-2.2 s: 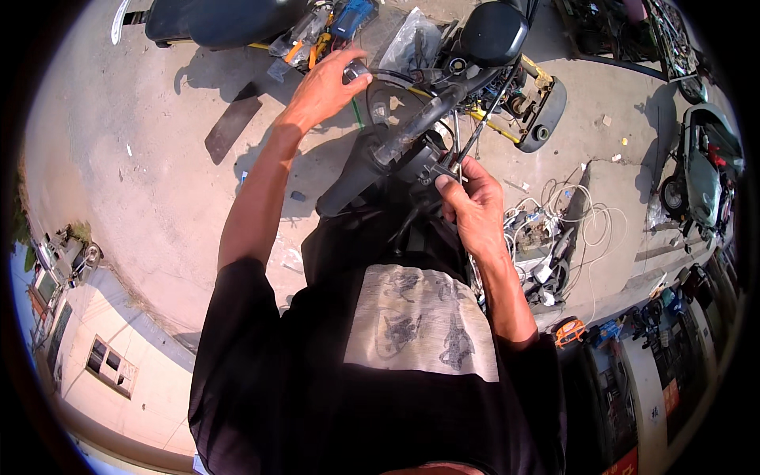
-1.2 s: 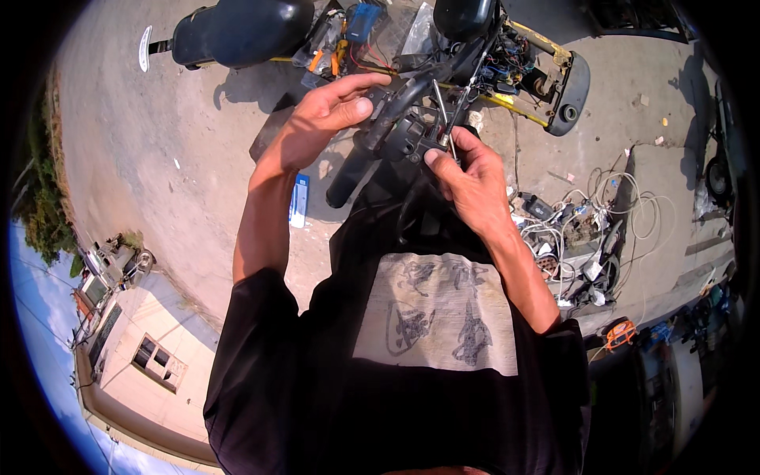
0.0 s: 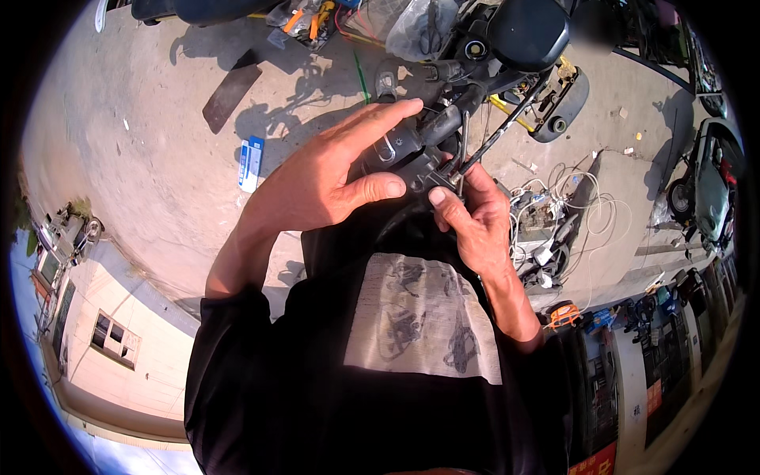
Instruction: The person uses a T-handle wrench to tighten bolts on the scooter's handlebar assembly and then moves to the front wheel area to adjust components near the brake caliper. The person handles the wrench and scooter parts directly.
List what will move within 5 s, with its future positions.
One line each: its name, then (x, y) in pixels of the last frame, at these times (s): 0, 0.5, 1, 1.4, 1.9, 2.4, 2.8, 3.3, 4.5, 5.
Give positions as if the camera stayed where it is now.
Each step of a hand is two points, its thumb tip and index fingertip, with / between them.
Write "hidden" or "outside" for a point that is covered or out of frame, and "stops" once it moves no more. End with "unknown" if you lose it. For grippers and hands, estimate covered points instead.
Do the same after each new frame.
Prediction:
black-handled screwdriver: (462, 166) (455, 160) (453, 151) (452, 149) (444, 146) (450, 144) (461, 141) (456, 136) (433, 132) (439, 142)
black handlebar switch housing: (389, 148) (395, 152) (400, 147) (391, 143) (390, 145) (399, 146) (393, 154) (397, 148) (381, 137) (368, 131)
left hand: (402, 187)/(415, 106) (412, 178)/(406, 105) (400, 159)/(400, 106) (396, 150)/(404, 110) (399, 164)/(404, 112) (398, 162)/(410, 109) (395, 183)/(409, 93) (386, 178)/(405, 95) (406, 153)/(389, 86) (392, 149)/(359, 80)
right hand: (433, 192)/(435, 154) (421, 182)/(426, 153) (412, 179)/(417, 153) (410, 182)/(414, 148) (406, 184)/(412, 147) (408, 182)/(415, 150) (415, 173)/(416, 151) (408, 170)/(416, 149) (411, 149)/(398, 137) (437, 155)/(409, 140)

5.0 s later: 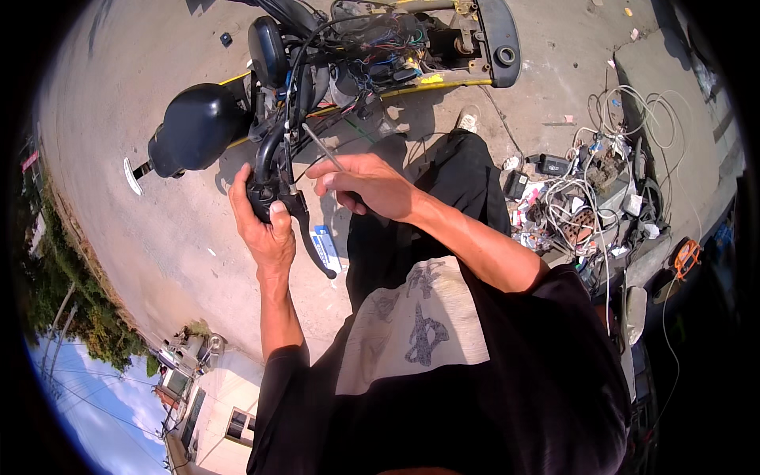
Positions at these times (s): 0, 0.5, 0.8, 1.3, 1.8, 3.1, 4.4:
black-handled screwdriver: (336, 165) (463, 160) (442, 136) (443, 147) (454, 151) hidden (576, 131)
black handlebar switch housing: (262, 196) (241, 218) (240, 205) hidden hidden hidden (243, 250)
left hand: (277, 198)/(245, 169) (256, 220)/(210, 199) (252, 215)/(202, 182) (243, 243)/(198, 214) (229, 241)/(187, 215) (187, 260)/(158, 239) (253, 253)/(219, 244)
right hand: (330, 177)/(317, 179) (460, 169)/(457, 172) (440, 147)/(436, 143) (447, 158)/(447, 152) (456, 160)/(458, 154) (428, 149)/(426, 143) (578, 130)/(574, 127)

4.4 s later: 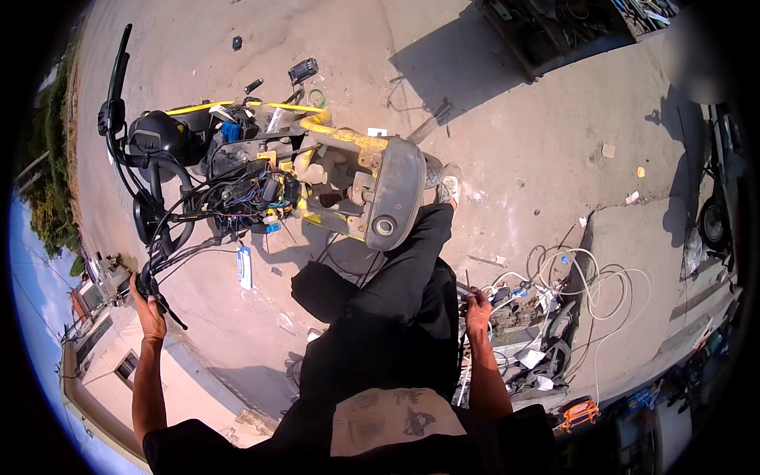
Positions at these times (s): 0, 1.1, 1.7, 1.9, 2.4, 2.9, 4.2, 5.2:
black-handled screwdriver: (468, 292) (435, 77) (363, 98) (351, 94) (367, 97) (366, 88) (477, 69) (250, 297)
black handlebar switch housing: (145, 285) hidden hidden hidden hidden hidden (165, 291) (158, 264)
left hand: (148, 293)/(134, 272) (151, 339)/(146, 331) (155, 361)/(156, 358) (157, 359)/(159, 357) (156, 353)/(157, 351) (155, 353)/(154, 351) (172, 297)/(150, 285) (164, 265)/(149, 253)
right hand: (468, 293)/(470, 286) (438, 78)/(444, 81) (368, 94)/(367, 97) (348, 87)/(349, 89) (373, 93)/(372, 93) (373, 87)/(371, 87) (466, 83)/(466, 78) (246, 306)/(255, 309)

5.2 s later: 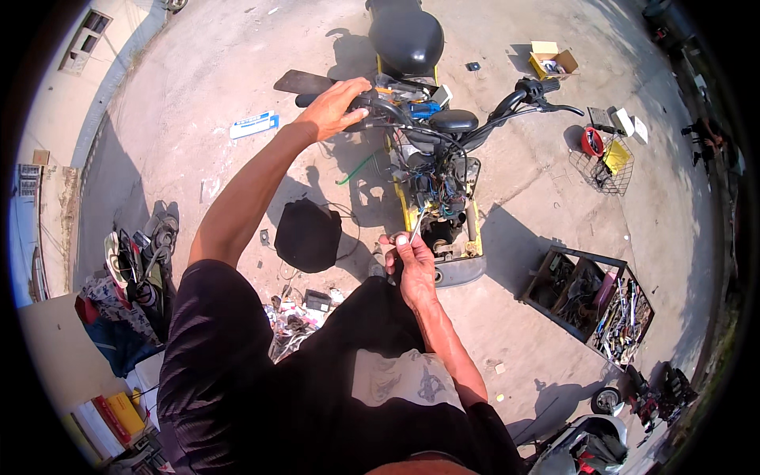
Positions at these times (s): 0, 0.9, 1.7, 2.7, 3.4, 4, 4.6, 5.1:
black-handled screwdriver: (412, 237) (380, 138) (390, 145) (387, 131) (381, 131) (383, 126) (387, 159) (361, 174)
left hand: (364, 112)/(368, 88) (353, 127)/(364, 98) (354, 120)/(365, 92) (359, 131)/(373, 98) (356, 126)/(373, 95) stops
right hand: (401, 236)/(393, 240) (364, 131)/(359, 135) (369, 133)/(371, 134) (365, 126)/(373, 129) (366, 124)/(373, 130) (367, 123)/(374, 129) (381, 151)/(388, 141) (343, 184)/(365, 168)

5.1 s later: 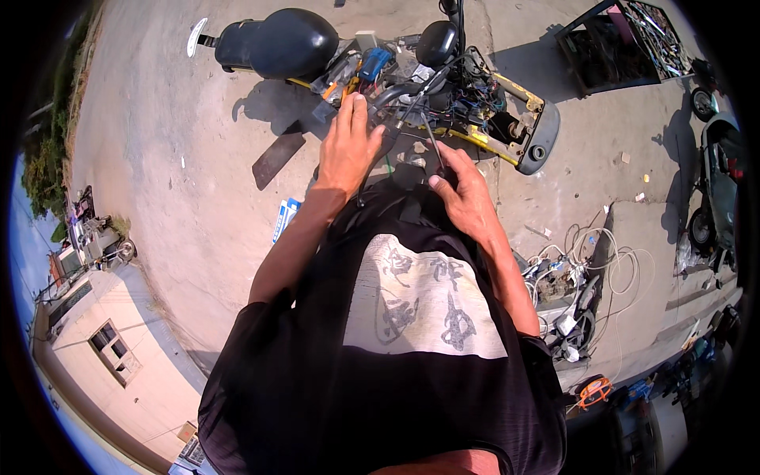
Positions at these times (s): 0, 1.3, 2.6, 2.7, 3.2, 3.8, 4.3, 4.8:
black-handled screwdriver: (439, 156) (416, 145) stops
left hand: (380, 129)/(361, 96) (377, 128)/(357, 93) (366, 107)/(378, 102) stops
right hand: (437, 178)/(436, 148) (429, 165)/(431, 148) (429, 169)/(433, 154) (431, 166)/(432, 153) (430, 166)/(424, 161) (434, 159)/(433, 154) (430, 159)/(423, 155) (439, 156)/(429, 153)

